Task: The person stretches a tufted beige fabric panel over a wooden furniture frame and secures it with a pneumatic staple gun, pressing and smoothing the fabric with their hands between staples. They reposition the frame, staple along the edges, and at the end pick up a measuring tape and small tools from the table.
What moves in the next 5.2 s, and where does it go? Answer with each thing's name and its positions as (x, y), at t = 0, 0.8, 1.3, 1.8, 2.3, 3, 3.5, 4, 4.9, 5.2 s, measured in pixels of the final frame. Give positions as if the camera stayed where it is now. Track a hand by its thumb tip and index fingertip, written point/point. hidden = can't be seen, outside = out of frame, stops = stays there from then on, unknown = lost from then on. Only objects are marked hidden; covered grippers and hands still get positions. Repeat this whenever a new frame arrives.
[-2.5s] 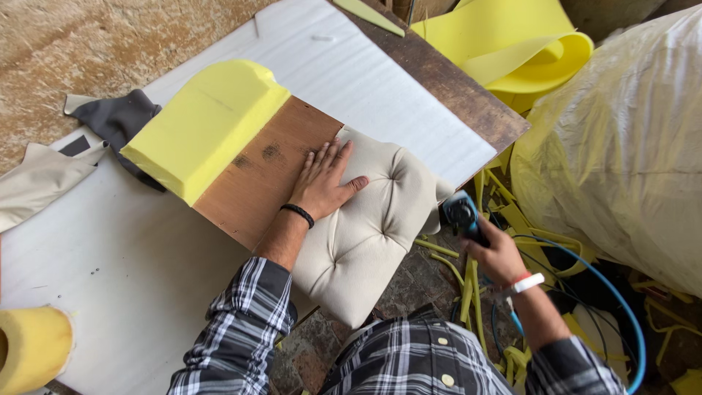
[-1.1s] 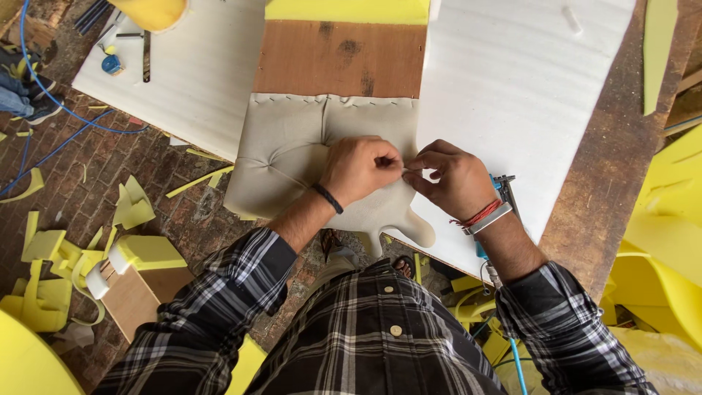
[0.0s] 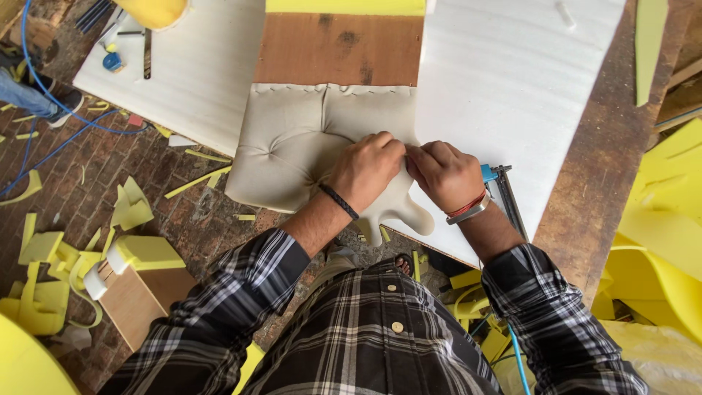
left hand: (396, 160)/(393, 158) (388, 150)/(380, 152) (370, 166)/(384, 165) (325, 142)/(327, 139) (364, 186)/(358, 186) (292, 170)/(294, 165) (281, 155)/(278, 154) (294, 148)/(284, 144) (285, 159)/(293, 144) (308, 173)/(317, 132)
right hand: (411, 157)/(410, 148) (419, 162)/(419, 148) (422, 163)/(410, 151) (380, 165)/(379, 153) (376, 193)/(375, 185) (339, 183)/(339, 173) (295, 150)/(292, 139) (296, 142)/(293, 133) (321, 150)/(317, 141) (348, 173)/(366, 133)

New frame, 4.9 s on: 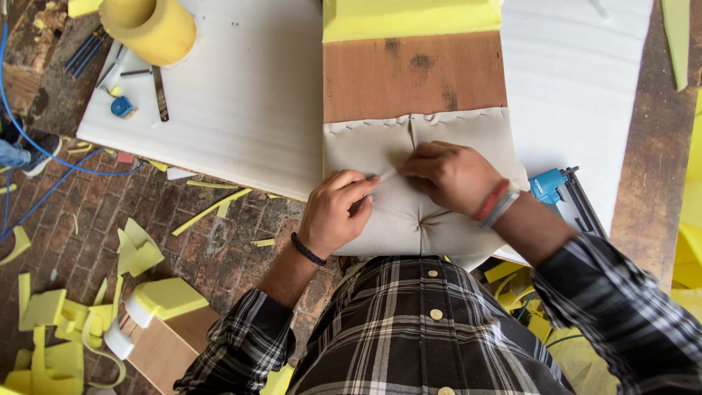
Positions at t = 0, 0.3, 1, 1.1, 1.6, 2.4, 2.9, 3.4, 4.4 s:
wooden furniture frame with foam padding: (415, 81) (415, 81) (414, 96) (415, 96) (424, 101) (433, 98) (427, 76) (310, 80) (308, 74)
tufted beige fabric panel: (417, 187) (419, 185) (432, 197) (432, 199) (447, 204) (463, 202) (445, 174) (306, 186) (332, 172)
left hand: (369, 196)/(375, 179) (392, 206)/(394, 161) (432, 208)/(439, 156) (427, 203)/(434, 159) (413, 199)/(419, 172) (402, 190)/(414, 160) (409, 203)/(383, 161) (237, 207)/(238, 168) (281, 189)/(263, 148)
right hand: (410, 182)/(404, 172) (447, 204)/(463, 159) (507, 189)/(529, 165) (505, 198)/(537, 179) (534, 219)/(557, 192) (556, 195)/(578, 174) (558, 167)/(516, 156) (332, 227)/(325, 168) (429, 129)/(457, 101)

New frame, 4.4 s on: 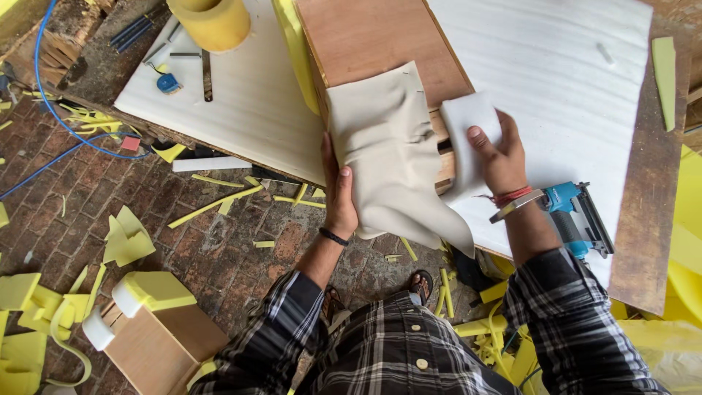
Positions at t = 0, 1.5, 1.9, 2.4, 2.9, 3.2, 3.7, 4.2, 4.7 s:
blue pneumatic staple gun: (573, 214) (573, 214) (573, 214) (543, 212) (453, 203) (455, 212) (529, 193) (524, 208) (524, 208)
tufted beige fabric panel: (389, 159) (380, 147) (372, 150) (368, 148) (375, 133) (374, 132) (381, 150) (381, 149) (388, 152)
left hand: (344, 168)/(325, 133) (407, 192)/(400, 142) (384, 194)/(376, 133) (386, 188)/(370, 127) (400, 190)/(389, 130) (401, 193)/(391, 130) (396, 175)/(377, 129) (364, 166)/(368, 134) (385, 192)/(381, 163)
right hand: (472, 134)/(494, 115) (416, 196)/(428, 207) (491, 212)/(496, 212) (513, 224)/(523, 221) (432, 231)/(434, 217) (435, 237)/(437, 225) (496, 209)/(509, 201) (433, 240)/(425, 216) (440, 195)/(473, 147)

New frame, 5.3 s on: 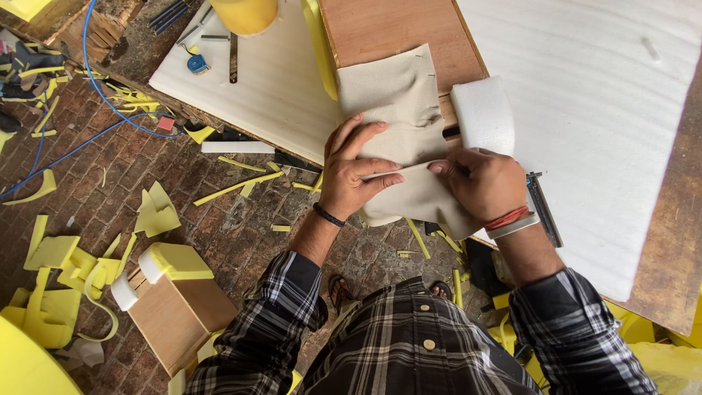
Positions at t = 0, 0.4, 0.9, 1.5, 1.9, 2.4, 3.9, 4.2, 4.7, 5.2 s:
blue pneumatic staple gun: (537, 203) (537, 203) (537, 203) (518, 195) (565, 228) (461, 202) (539, 228) stops
tufted beige fabric panel: (400, 140) (399, 140) (401, 138) (403, 143) (404, 141) (402, 134) (381, 138) (383, 134) stops
left hand: (402, 181)/(394, 165) (396, 177)/(384, 146) (412, 169)/(395, 114) (404, 164)/(388, 112) (409, 163)/(393, 112) (413, 164)/(399, 112) (371, 212)/(379, 182) (379, 205)/(396, 185) (395, 206)/(396, 201) (386, 206)/(391, 178)
right hand: (430, 168)/(448, 166) (426, 166)/(453, 166) (421, 168)/(449, 171) (489, 221)/(515, 199) (534, 249)/(542, 240) (442, 229)/(445, 225) (460, 239)/(463, 210) (407, 214)/(413, 196) (407, 234)/(424, 204) (429, 204)/(415, 195)

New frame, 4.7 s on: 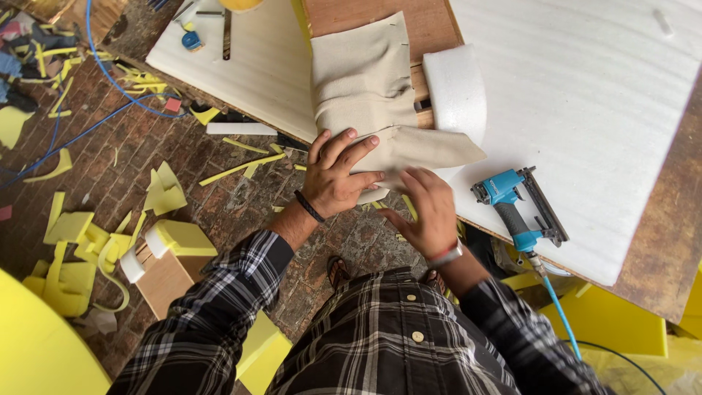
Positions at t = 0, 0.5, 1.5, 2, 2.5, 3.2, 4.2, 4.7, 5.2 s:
blue pneumatic staple gun: (517, 205) (517, 205) (517, 205) (517, 205) (517, 205) (507, 193) (415, 200) (414, 207) (421, 222)
left hand: (378, 183)/(379, 178) (369, 184)/(373, 155) (390, 183)/(389, 156) (380, 175)/(380, 125) (380, 161)/(373, 118) (379, 154)/(376, 120) (386, 157)/(386, 127) (381, 172)/(379, 131) (386, 169)/(389, 132)
right hand: (388, 212)/(403, 181) (412, 182)/(397, 173) (408, 177)/(408, 168) (394, 162)/(403, 150) (390, 159)/(404, 146) (484, 212)/(515, 196) (397, 214)/(401, 208) (397, 220)/(400, 216) (403, 237)/(407, 237)

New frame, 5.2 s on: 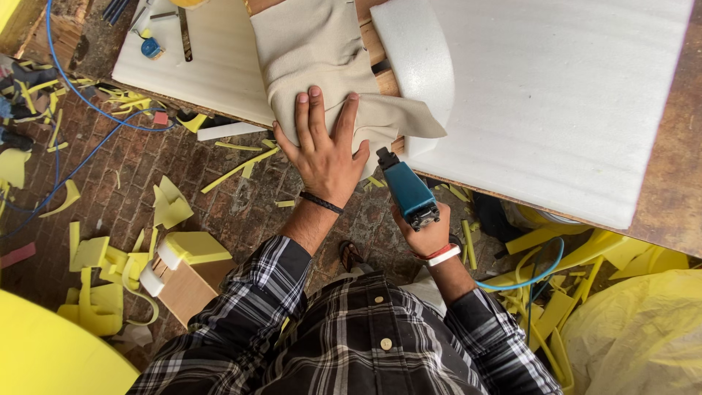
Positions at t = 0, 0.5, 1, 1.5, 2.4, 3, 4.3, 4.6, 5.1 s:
blue pneumatic staple gun: (408, 189) (390, 179) (390, 182) (395, 182) (452, 163) (486, 137) (486, 137) (486, 137) hidden
wooden furniture frame with foam padding: (356, 16) (356, 16) (356, 16) (356, 16) (356, 16) (356, 16) (356, 16) outside outside
tufted beige fabric panel: (326, 75) (320, 75) (321, 78) (321, 79) (319, 69) (314, 61) (327, 60) (331, 75) (320, 56)
left hand: (364, 139)/(355, 96) (362, 144)/(350, 96) (360, 142)/(350, 98) (360, 143)/(350, 99) (356, 137)/(350, 95) (348, 112)/(329, 78) (317, 79)/(331, 68) (335, 51)/(342, 11) (314, 43)/(318, 22)
right hand: (394, 208)/(399, 207) (380, 199)/(388, 190) (378, 201)/(386, 194) (385, 200)/(393, 191) (442, 185)/(454, 168) (436, 162)/(442, 146) (360, 99)/(348, 66) (349, 52)/(350, 51) (319, 45)/(333, 43)

